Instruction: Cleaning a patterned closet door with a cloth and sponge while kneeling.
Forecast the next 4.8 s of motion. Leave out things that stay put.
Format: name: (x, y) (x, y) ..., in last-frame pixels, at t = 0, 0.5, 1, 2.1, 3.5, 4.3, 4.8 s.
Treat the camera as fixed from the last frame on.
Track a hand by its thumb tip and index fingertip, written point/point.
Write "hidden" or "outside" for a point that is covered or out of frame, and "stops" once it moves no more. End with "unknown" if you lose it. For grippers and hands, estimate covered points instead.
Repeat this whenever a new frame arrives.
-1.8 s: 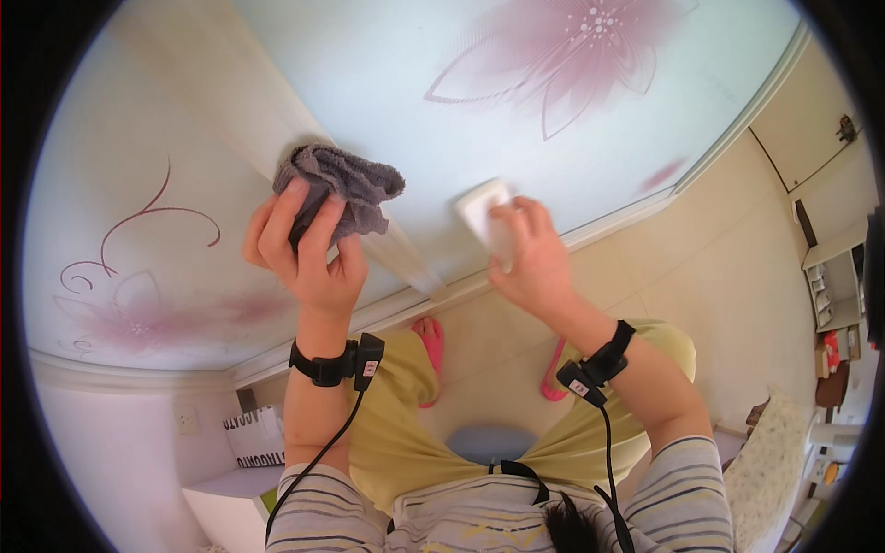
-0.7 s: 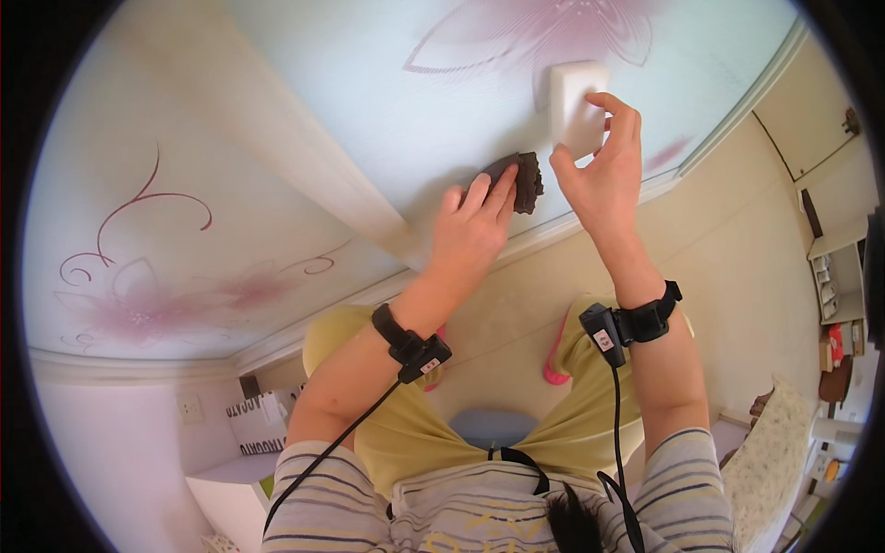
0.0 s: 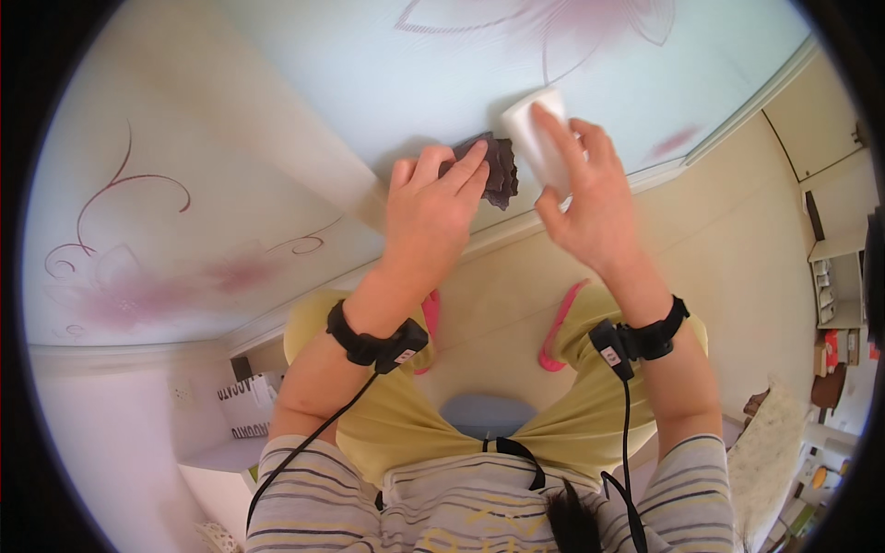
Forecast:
dark gray cloth: (484, 169) (472, 173) (472, 184) (473, 185) stops
white sponge block: (539, 138) (511, 160) (502, 152) (523, 143) (529, 167) (532, 159) (534, 154)
left hand: (467, 187)/(479, 162) (457, 198)/(467, 173) (445, 214)/(461, 184) (442, 213)/(463, 183) (444, 215)/(467, 187) stops
right hand: (561, 183)/(551, 105) (510, 197)/(504, 128) (520, 185)/(499, 123) (510, 165)/(528, 98) (502, 121)/(511, 134) (502, 123)/(517, 129) (503, 117)/(521, 123)

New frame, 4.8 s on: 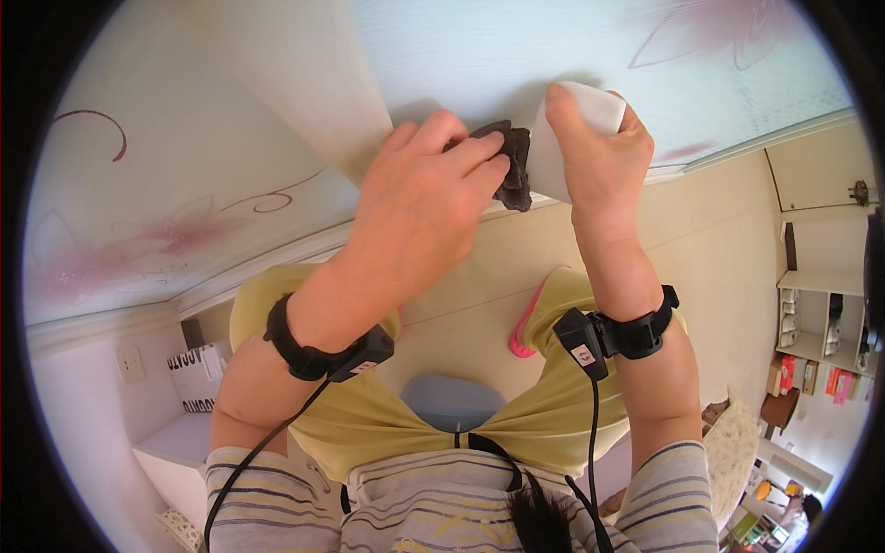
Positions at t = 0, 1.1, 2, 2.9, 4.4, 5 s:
dark gray cloth: (501, 163) (499, 165) (277, 1) (332, 33) (459, 132) (467, 122)
white sponge block: (573, 135) (559, 117) (646, 70) (583, 56) (516, 52) (560, 0)
left hand: (460, 188)/(495, 158) (456, 194)/(492, 163) (245, 109)/(272, 28) (276, 84)/(296, 37) (394, 147)/(458, 38) (387, 128)/outside
right hand: (550, 86)/(562, 97) (532, 120)/(558, 98) (608, 75)/(661, 36) (563, 85)/(595, 15) (540, 107)/(502, 15) (558, 57)/outside

